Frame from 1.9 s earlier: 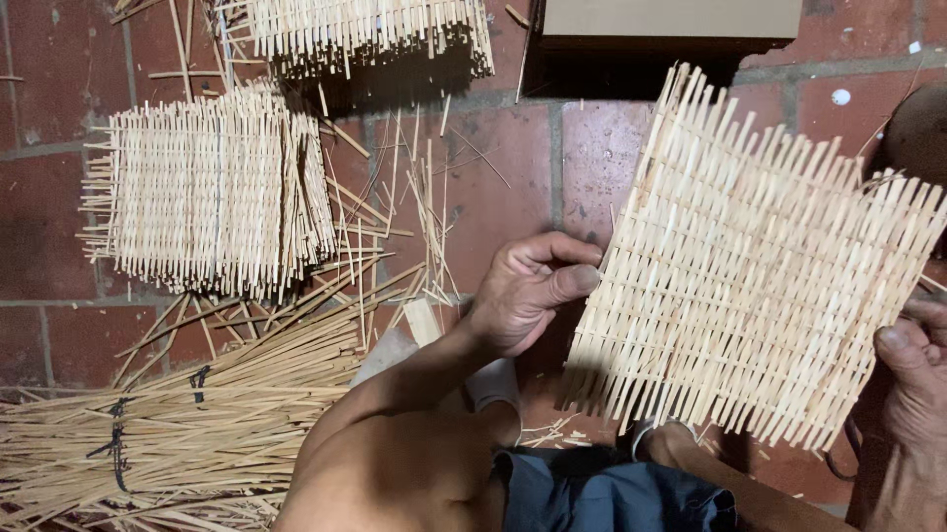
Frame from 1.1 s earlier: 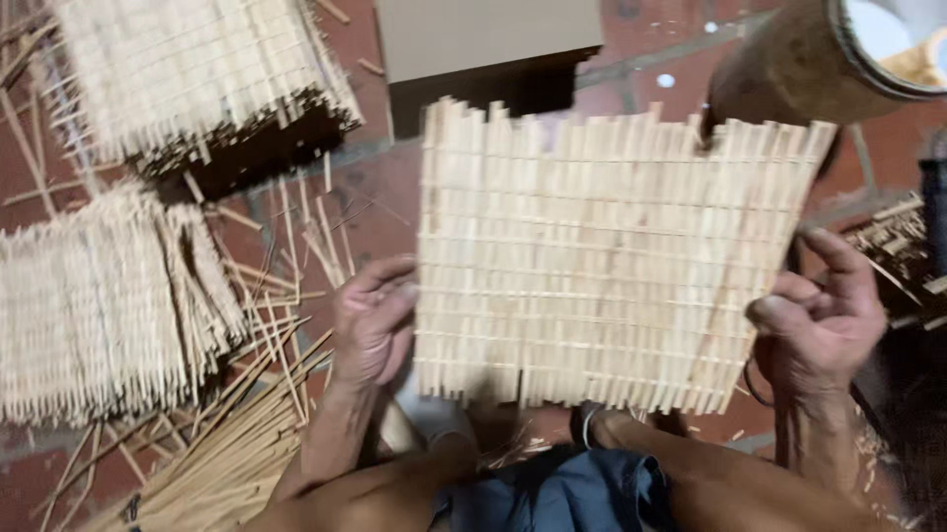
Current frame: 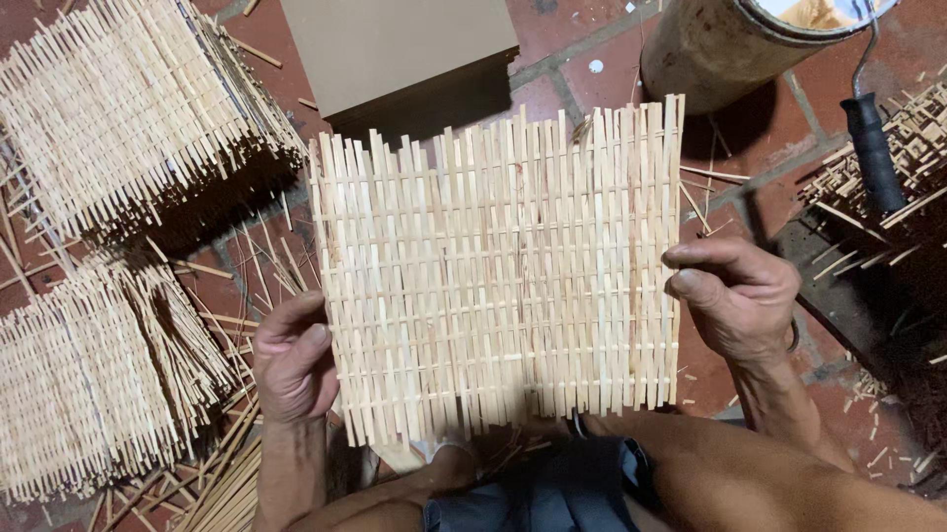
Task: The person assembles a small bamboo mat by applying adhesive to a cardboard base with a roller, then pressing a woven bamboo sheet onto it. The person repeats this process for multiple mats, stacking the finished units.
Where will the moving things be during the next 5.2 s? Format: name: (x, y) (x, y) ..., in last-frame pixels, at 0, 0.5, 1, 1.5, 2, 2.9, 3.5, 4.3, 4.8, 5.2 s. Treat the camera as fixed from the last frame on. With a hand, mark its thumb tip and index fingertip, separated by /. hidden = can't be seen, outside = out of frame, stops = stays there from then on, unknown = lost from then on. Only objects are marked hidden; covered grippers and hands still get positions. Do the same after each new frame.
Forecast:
woven bamboo mat: (503, 273) (505, 263) (487, 240) (481, 232) (475, 219) stops
short flat bamboo stick: hidden hidden (640, 161) (640, 161) (640, 161) (640, 161) (574, 291) (571, 286) (555, 287) (556, 287)
left hand: (322, 331)/(314, 299) (367, 311)/(367, 302) (398, 287)/(402, 282) (415, 286)/(409, 277) (527, 261)/(529, 222) (543, 268)/(543, 217) (551, 269)/(556, 225) (558, 270)/(563, 223) stops
right hand: (683, 271)/(682, 256) (657, 245)/(655, 245) (593, 222)/(592, 225) (589, 248)/(593, 239) (660, 354)/(680, 352) (660, 201)/(674, 205) (596, 330)/(596, 322) (594, 324)/(595, 317) (592, 328)/(592, 319) (586, 319)/(586, 313)

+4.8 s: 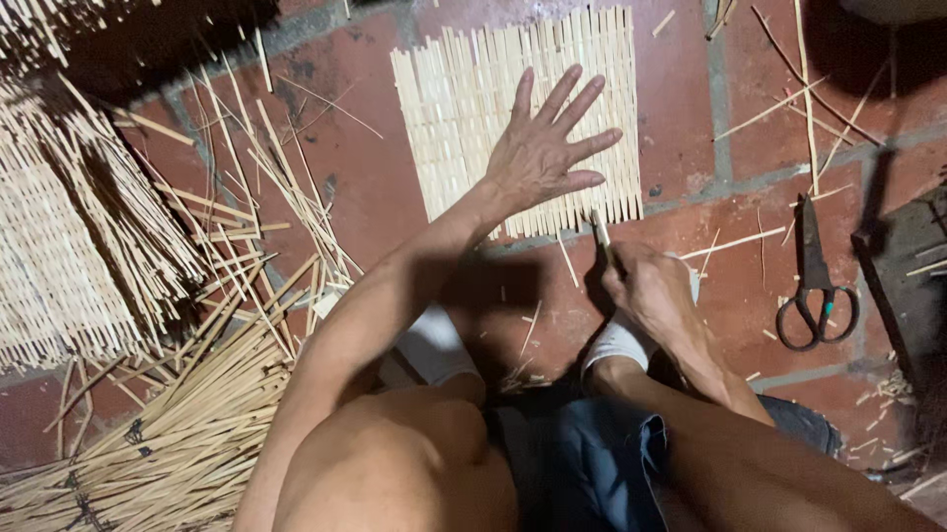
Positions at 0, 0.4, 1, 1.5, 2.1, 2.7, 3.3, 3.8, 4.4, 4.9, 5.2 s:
short flat bamboo stick: (602, 236) (603, 236) (609, 239) (620, 245) (598, 234) (590, 238) (624, 231) (614, 240) (569, 241) (533, 242) (512, 249)
left hand: (601, 187)/(621, 133) (603, 196)/(626, 134) (599, 214)/(620, 135) (586, 219)/(624, 131) (586, 211)/(621, 131) (598, 185)/(615, 110) (597, 190)/(618, 116) (598, 170)/(621, 106) (571, 188)/(592, 121) (564, 174)/(574, 108) (556, 175)/(575, 105)
right hand: (616, 268)/(618, 257) (611, 257)/(613, 249) (614, 256)/(623, 251) (619, 243)/(611, 248) (610, 245)/(606, 229) (592, 259)/(598, 256) (621, 253)/(623, 248) (613, 251)/(619, 241) (586, 264)/(590, 252) (565, 260)/(570, 256) (563, 269)/(562, 261)

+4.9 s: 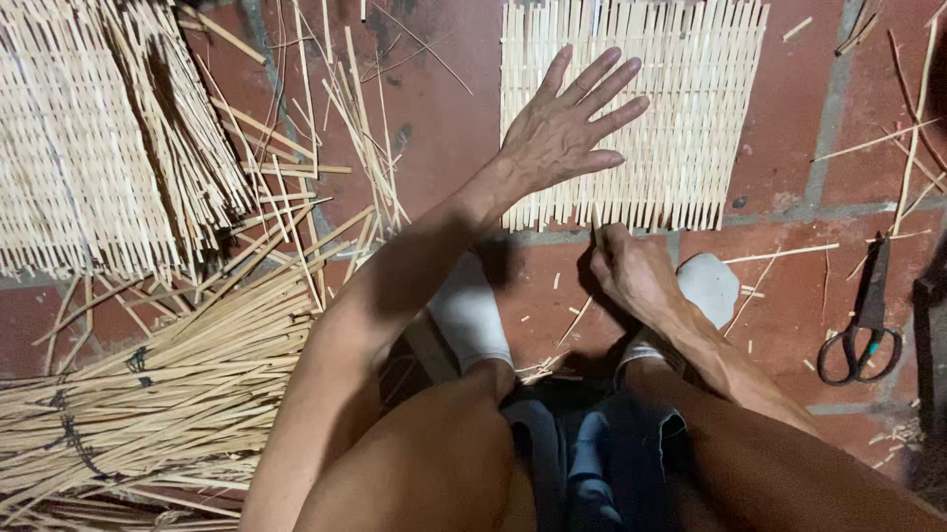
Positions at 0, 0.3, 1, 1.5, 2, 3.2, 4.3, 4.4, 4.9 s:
short flat bamboo stick: (598, 232) (585, 234) (550, 229) (547, 228) (684, 221) outside (569, 5) outside outside
left hand: (621, 169)/(649, 102) (612, 168)/(648, 99) (622, 167)/(658, 99) (625, 167)/(662, 98) (623, 173)/(646, 107) (660, 228)/(683, 147) (647, 213)/(638, 135) (644, 214)/(631, 147) (639, 212)/(623, 158)
right hand: (602, 256)/(608, 253) (602, 265)/(602, 256) (573, 253)/(569, 248) (557, 248)/(559, 242) (711, 232)/(703, 198) outside outside outside outside

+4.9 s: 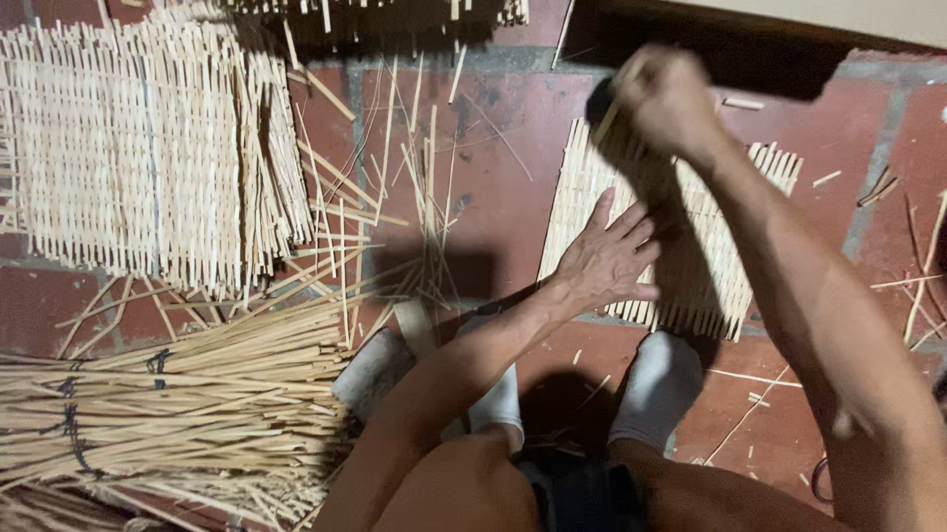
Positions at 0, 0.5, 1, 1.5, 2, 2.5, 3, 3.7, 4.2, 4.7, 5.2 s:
short flat bamboo stick: (617, 103) (808, 256) (836, 267) (836, 267) (836, 249) (789, 122) (786, 131) (835, 257) stops
left hand: (656, 298)/(647, 245) (614, 238)/(622, 203) (529, 210)/(531, 171) (530, 192)/(529, 157) (678, 282)/(710, 224) (681, 305)/(711, 242) (682, 306)/(711, 243) (647, 282)/(665, 240) (581, 253)/(578, 196) (568, 246)/(566, 190) (570, 240)/(569, 184)
right hand: (627, 72)/(620, 72) (807, 236)/(820, 236) (735, 261)/(754, 239) (743, 248)/(751, 221) (800, 241)/(814, 240) (750, 92)/(757, 100) (748, 95)/(747, 99) (914, 299)/(946, 286) outside outside outside

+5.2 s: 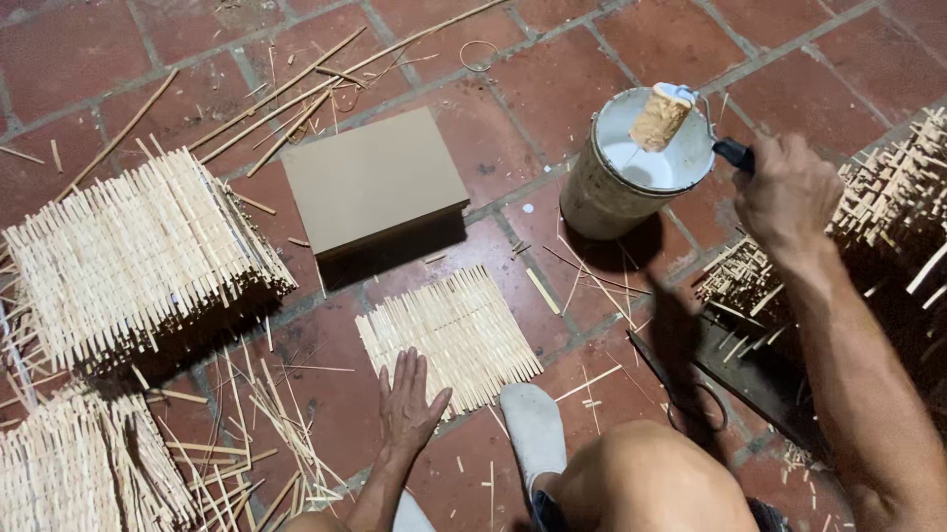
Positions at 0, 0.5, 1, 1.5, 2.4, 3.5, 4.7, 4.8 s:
glue roller with black handle: (703, 124) (693, 147) (674, 176) (685, 113) (452, 152) (410, 141) (464, 173) (403, 191)
left hand: (447, 392)/(419, 355) (450, 389)/(420, 353) (451, 390)/(421, 354) (460, 391)/(431, 356) (488, 407)/(456, 371) stops
right hand: (743, 165)/(757, 172) (712, 195)/(731, 193) (723, 207)/(714, 205) (729, 163)/(719, 172) (502, 152)/(493, 131) (461, 163)/(467, 149) (507, 163)/(493, 151) (456, 175)/(448, 165)

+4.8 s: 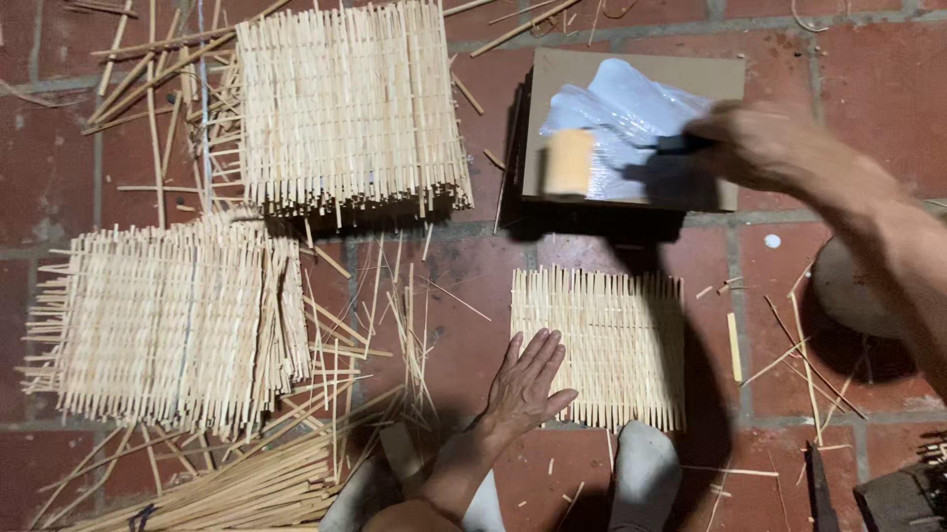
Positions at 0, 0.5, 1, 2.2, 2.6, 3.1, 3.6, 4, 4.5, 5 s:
glue roller with black handle: (617, 143) (815, 161) (651, 109) (591, 69) (834, 76) (602, 33) (870, 69) (755, 213) (755, 113) (706, 235)
right hand: (695, 155)/(687, 136) (853, 186)/(857, 166) (702, 130)/(697, 114) (657, 73)/(652, 59) (831, 94)/(838, 65) (653, 48)/(654, 25) (894, 119)/(920, 100) (753, 292)/(768, 273) (740, 187)/(749, 170) (715, 324)/(726, 290)

